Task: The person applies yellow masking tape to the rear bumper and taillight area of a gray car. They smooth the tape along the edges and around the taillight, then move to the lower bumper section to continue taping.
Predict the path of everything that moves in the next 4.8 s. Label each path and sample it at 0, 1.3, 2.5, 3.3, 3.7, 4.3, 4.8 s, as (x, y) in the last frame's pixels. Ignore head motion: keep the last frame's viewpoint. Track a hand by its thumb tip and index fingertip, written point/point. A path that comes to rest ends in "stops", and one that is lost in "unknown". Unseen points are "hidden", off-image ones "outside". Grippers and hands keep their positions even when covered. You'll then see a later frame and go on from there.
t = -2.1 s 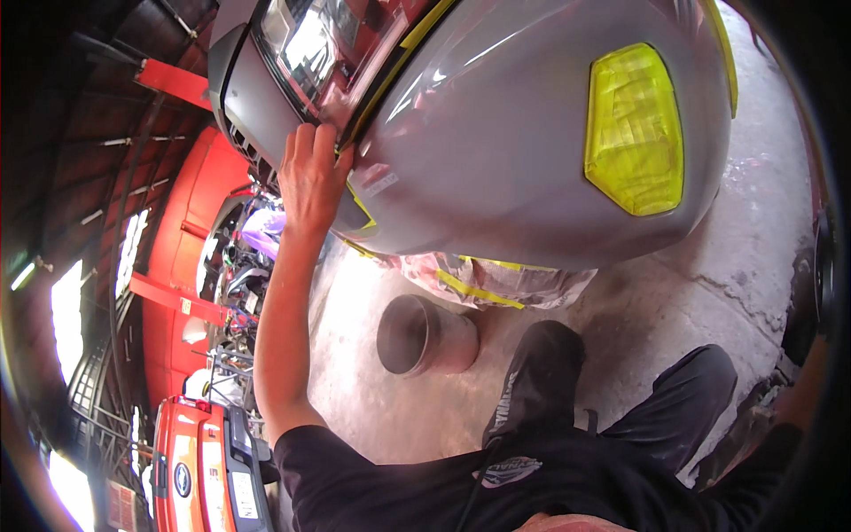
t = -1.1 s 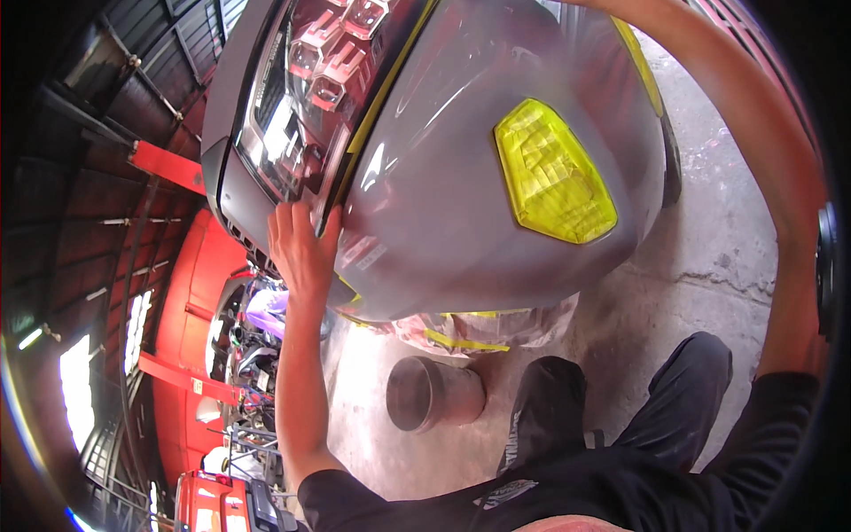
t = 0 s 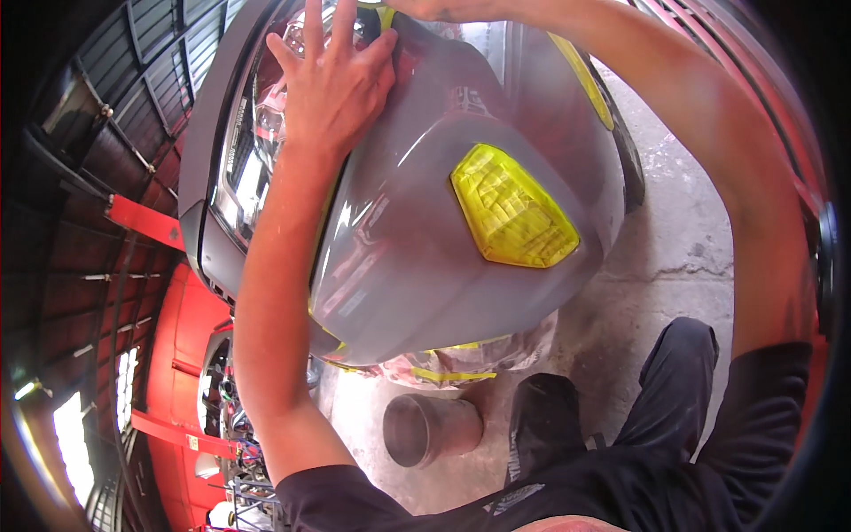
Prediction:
roll of yellow masking tape: hidden (669, 171) (492, 338) (459, 365) (434, 365) (408, 369) (377, 378)
left hand: (386, 60)/(389, 23) (318, 210)/(305, 141) (308, 291)/(276, 267) (303, 287)/(252, 275) (321, 304)/(277, 297) (406, 385)/(406, 381) (354, 366)/(359, 364)
right hand: outside (664, 192)/(657, 171) (498, 374)/(485, 358) (467, 394)/(458, 384) (436, 374)/(439, 369) (423, 384)/(419, 376) (396, 390)/(373, 380)

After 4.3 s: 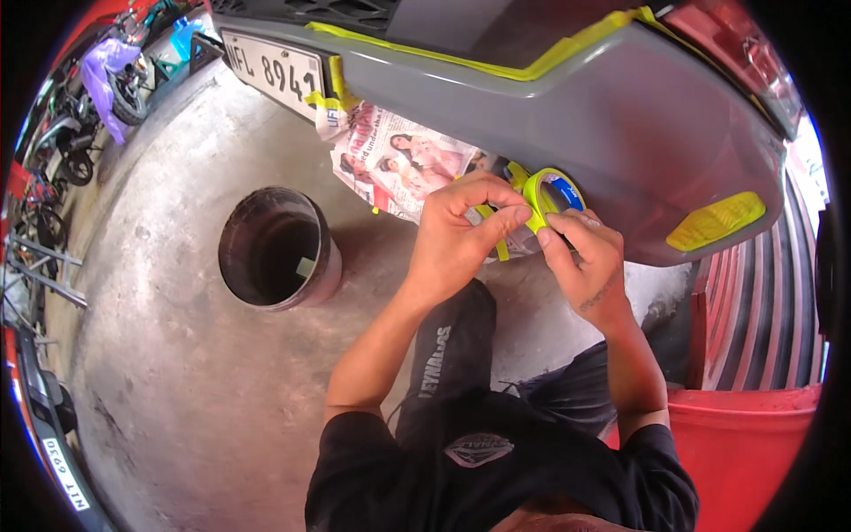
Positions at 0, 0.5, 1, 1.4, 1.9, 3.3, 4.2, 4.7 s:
roll of yellow masking tape: (553, 201) (498, 168) (507, 129) (477, 114) (473, 91) (498, 94) (476, 96) (483, 93)
left hand: (524, 216)/(523, 209) (397, 104)/(395, 107) (319, 24)/(320, 25) (300, 26)/(300, 22) (296, 11)/(296, 12) (355, 20)/(340, 20) (386, 32)/(355, 32) (364, 25)/(342, 22)
right hand: (546, 234)/(546, 218) (514, 212)/(498, 167) (534, 173)/(496, 136) (509, 156)/(453, 116) (488, 127)/(439, 89) (501, 138)/(482, 80) (485, 135)/(462, 91) (490, 125)/(480, 103)

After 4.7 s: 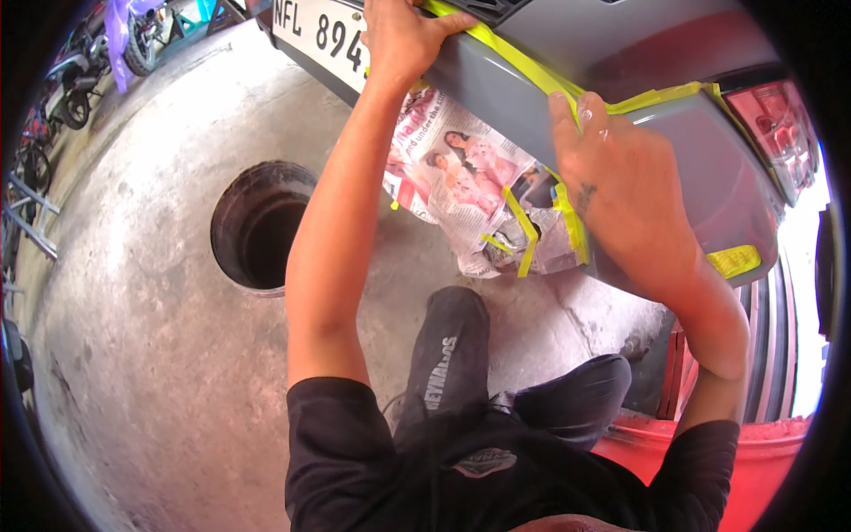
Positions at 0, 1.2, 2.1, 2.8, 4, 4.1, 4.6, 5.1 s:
roll of yellow masking tape: (580, 117) (593, 118) (595, 124) (576, 138) (509, 111) (509, 106) (617, 162) (671, 173)
left hand: (451, 15)/(427, 5) (405, 21)/(408, 7) (461, 70)/(478, 34) (483, 66)/(483, 38) (473, 66)/(491, 40) (475, 65)/(492, 37) (481, 72)/(490, 36) (506, 53)/(484, 33)
right hand: (578, 147)/(574, 125) (602, 151)/(581, 98) (601, 155)/(578, 101) (584, 170)/(566, 119) (500, 156)/(491, 103) (499, 155)/(493, 110) (590, 208)/(576, 150) (638, 187)/(629, 132)

